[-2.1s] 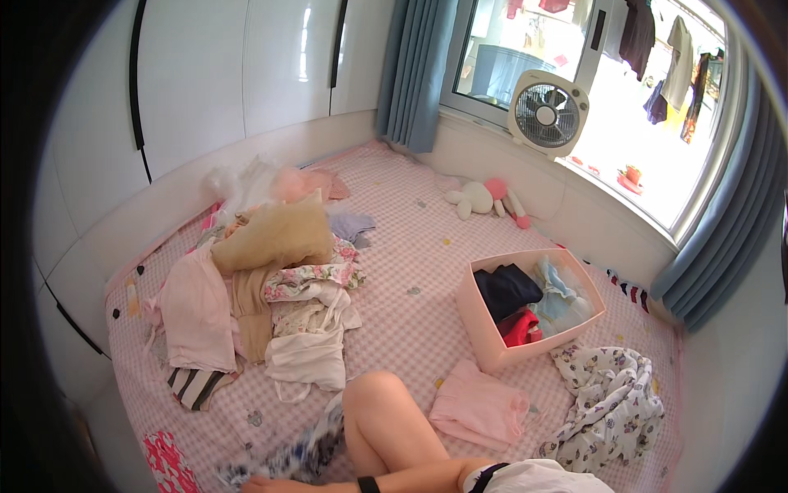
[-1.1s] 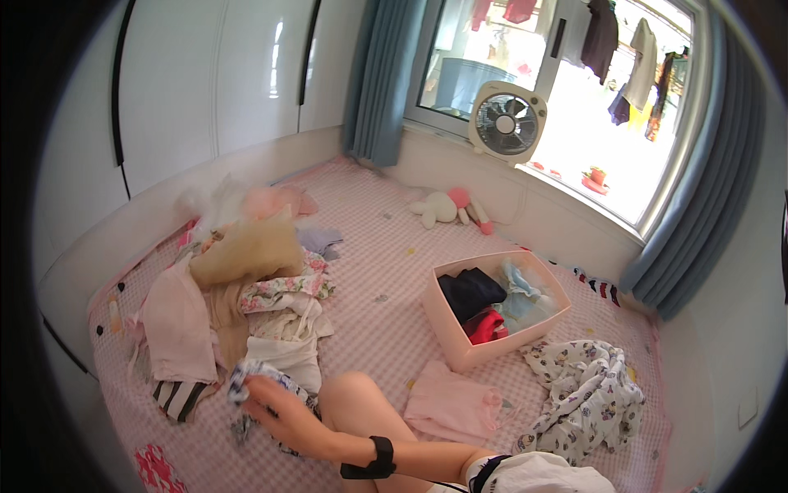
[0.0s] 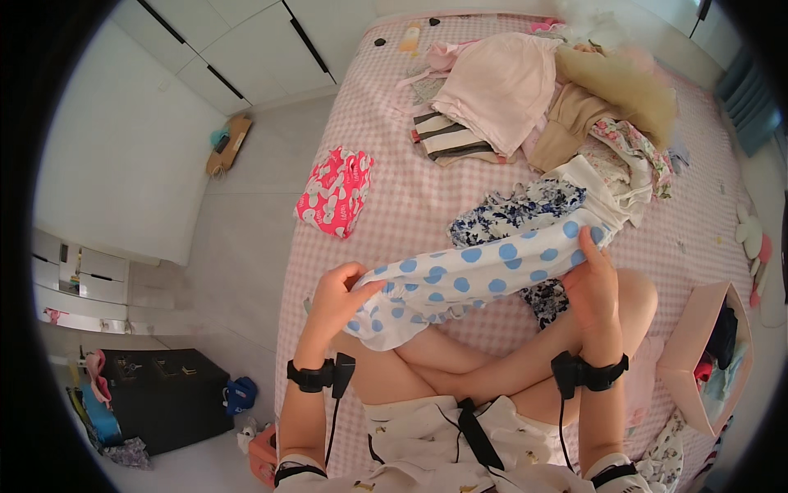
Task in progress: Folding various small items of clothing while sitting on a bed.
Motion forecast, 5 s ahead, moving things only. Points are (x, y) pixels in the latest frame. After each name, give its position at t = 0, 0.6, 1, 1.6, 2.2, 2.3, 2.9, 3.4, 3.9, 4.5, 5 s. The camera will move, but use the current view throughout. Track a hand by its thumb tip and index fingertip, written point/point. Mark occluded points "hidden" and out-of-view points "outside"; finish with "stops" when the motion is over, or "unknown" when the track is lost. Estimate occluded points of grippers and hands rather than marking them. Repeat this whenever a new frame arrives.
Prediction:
white garment with blue polka dots: (462, 279) (385, 283) (384, 280) (393, 277) (388, 274) (389, 275) (399, 270) (376, 317) (379, 348) (358, 286) (383, 336)
left hand: (380, 285)/(370, 285) (318, 308)/(304, 297) (325, 318)/(311, 294) (315, 301)/(330, 287) (356, 315)/(352, 291) (362, 309)/(360, 287) (396, 318)/(390, 298) (301, 310)/(314, 296) (310, 366)/(318, 361) (260, 345)/(269, 327) (333, 373)/(348, 372)
right hand: (586, 227)/(568, 221) (459, 283)/(459, 275) (430, 308)/(436, 280) (469, 264)/(464, 270) (425, 319)/(421, 293) (424, 315)/(422, 302) (431, 307)/(430, 300) (522, 248)/(527, 226) (434, 334)/(447, 314) (471, 265)/(474, 231) (434, 317)/(453, 297)

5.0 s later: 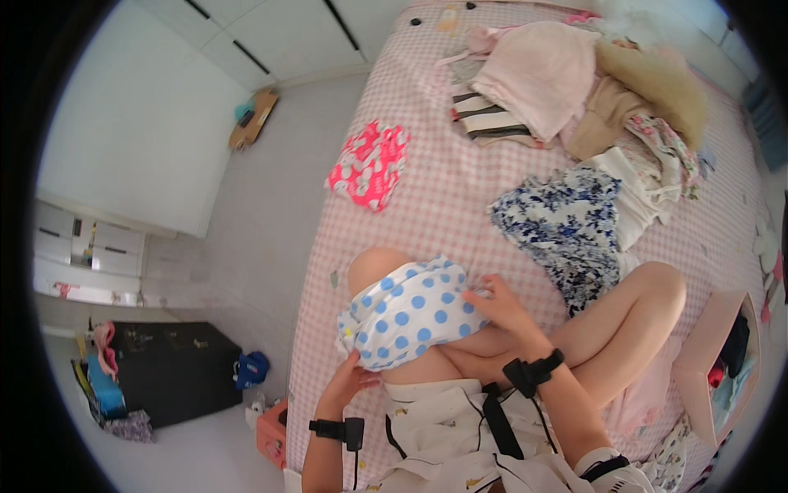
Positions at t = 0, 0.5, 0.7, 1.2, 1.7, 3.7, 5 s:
white garment with blue polka dots: (410, 314) (417, 300) (443, 286) (406, 312) (418, 319) (448, 193) (448, 193)
blue and white floral strappy top: (566, 226) (566, 226) (566, 226) (566, 226) (566, 226) (415, 312) (417, 319)
left hand: (355, 350)/(370, 350) (334, 340)/(335, 317) (369, 343)/(360, 315) (364, 341)/(363, 327) (392, 329)/(384, 303) (332, 353)/(339, 341) (433, 309)/(430, 293)
right hand: (465, 297)/(483, 278) (489, 278)/(495, 251) (503, 275)/(505, 236) (399, 386)/(375, 366) (451, 253)/(471, 224) (545, 297)/(543, 284) (492, 322)/(484, 302)

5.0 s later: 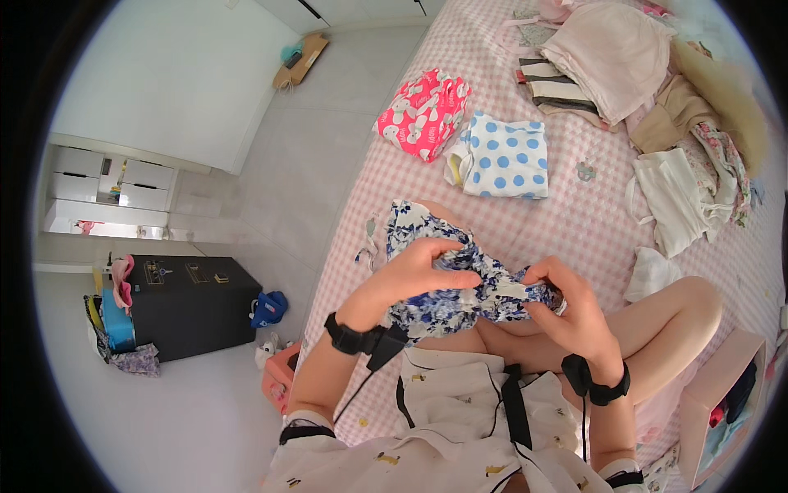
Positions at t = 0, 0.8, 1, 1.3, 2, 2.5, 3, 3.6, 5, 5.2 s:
blue and white floral strappy top: (462, 286) (472, 212) (470, 291) (464, 312) (460, 263) (460, 268) (464, 351) (468, 366) (475, 346) (475, 348)
left hand: (476, 277)/(474, 258) (240, 235)/(248, 219) (318, 357)/(321, 346) (346, 382)/(351, 375) (432, 334)/(401, 288) (399, 303)/(387, 270) (423, 384)/(445, 358) (428, 330)/(422, 324) (400, 303)/(393, 302) (415, 302)/(411, 296)
right hand: (534, 303)/(532, 280) (594, 345)/(580, 329) (520, 403)/(503, 398) (501, 412)/(489, 402) (479, 315)/(477, 272) (481, 321)/(466, 289) (474, 384)/(479, 364) (456, 350)/(463, 337) (554, 250)/(545, 240) (567, 246)/(559, 236)

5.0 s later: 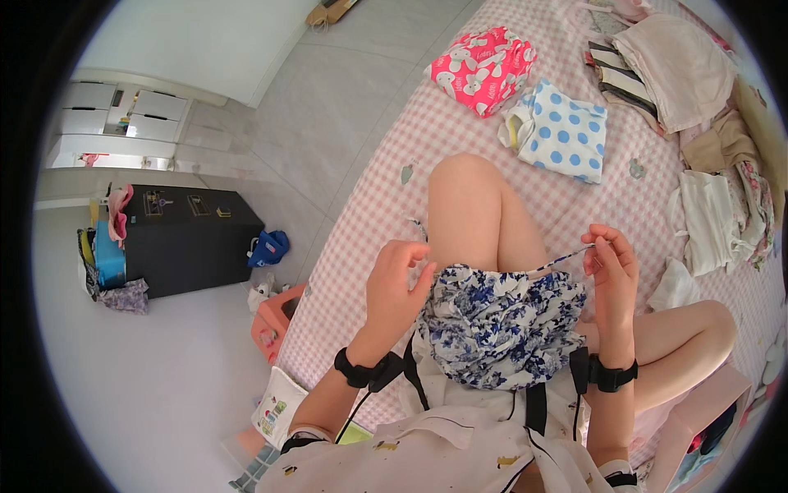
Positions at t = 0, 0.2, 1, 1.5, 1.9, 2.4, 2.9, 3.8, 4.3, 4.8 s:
blue and white floral strappy top: (501, 323) (500, 325) (499, 318) (501, 319) (498, 322) (509, 323) (513, 330) (520, 309) (521, 309) (532, 323)
left hand: (431, 264)/(423, 261) (446, 265)/(444, 257) (368, 215)/(365, 210) (357, 203)/(356, 199) (496, 246)/(501, 238) (414, 200)/(417, 188) (546, 173)/(556, 152) (372, 177)/(367, 181) (444, 190)/(445, 183) (561, 253)/(558, 253)
right hand: (603, 238)/(595, 226) (616, 237)/(609, 225) (648, 238)/(644, 225) (638, 236)/(636, 224) (526, 241)/(525, 231) (595, 217)/(597, 199) (554, 195)/(525, 198) (645, 249)/(627, 244) (626, 236)/(609, 227) (580, 242)/(577, 234)

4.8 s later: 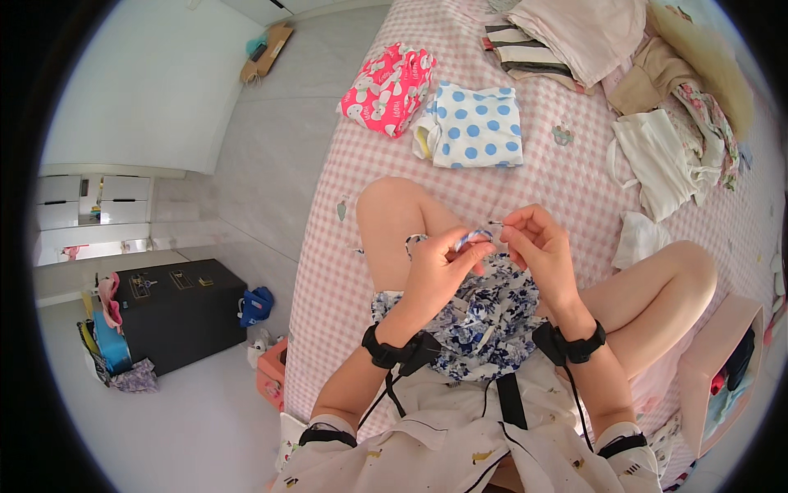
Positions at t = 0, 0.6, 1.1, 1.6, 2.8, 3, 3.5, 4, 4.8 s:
left hand: (488, 246)/(487, 246) (479, 253)/(483, 246) (479, 254)/(482, 247) (475, 254)/(474, 248) (478, 246)/(475, 243) (479, 244)/(473, 240) (478, 247)/(478, 240) (483, 249)/(483, 237) (478, 246)/(474, 243)
right hand: (506, 230)/(502, 223) (493, 244)/(501, 238) (493, 247)/(498, 245) (492, 248)/(494, 245) (498, 243)/(488, 229) (498, 242)/(485, 227) (492, 243)/(487, 239) stops

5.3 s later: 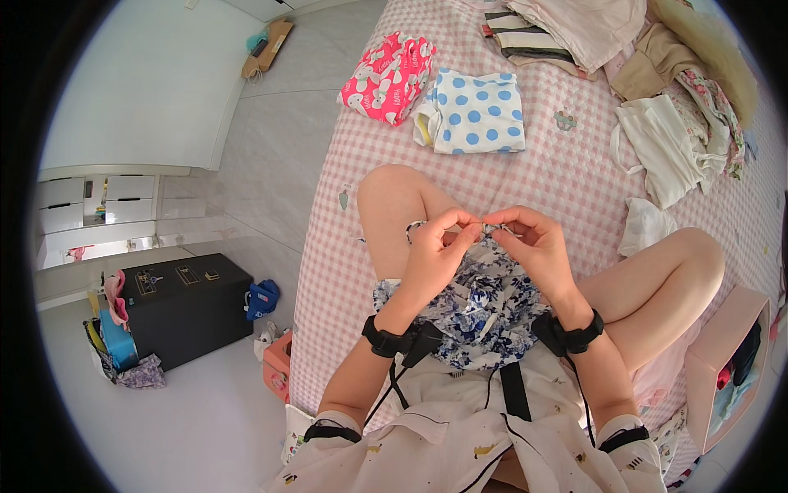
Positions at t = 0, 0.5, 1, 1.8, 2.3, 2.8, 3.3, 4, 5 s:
blue and white floral strappy top: (478, 311) (478, 306) (477, 310) (477, 310) (476, 307) (476, 311) (476, 308) (477, 311) (461, 306)
left hand: (478, 228)/(479, 228) (465, 222)/(467, 227) (479, 231)/(478, 237) (479, 230)/(480, 233) (461, 222)/(459, 227) (483, 230)/(476, 204) (471, 235)/(464, 197) (482, 246)/(472, 226) (393, 283)/(388, 274)
right hand: (495, 233)/(489, 222) (499, 228)/(500, 222) (493, 238)/(487, 216) (495, 240)/(487, 224) (496, 233)/(495, 228) (494, 234)/(491, 224) (496, 232)/(497, 225) (507, 217)/(512, 216) (487, 292)/(467, 273)

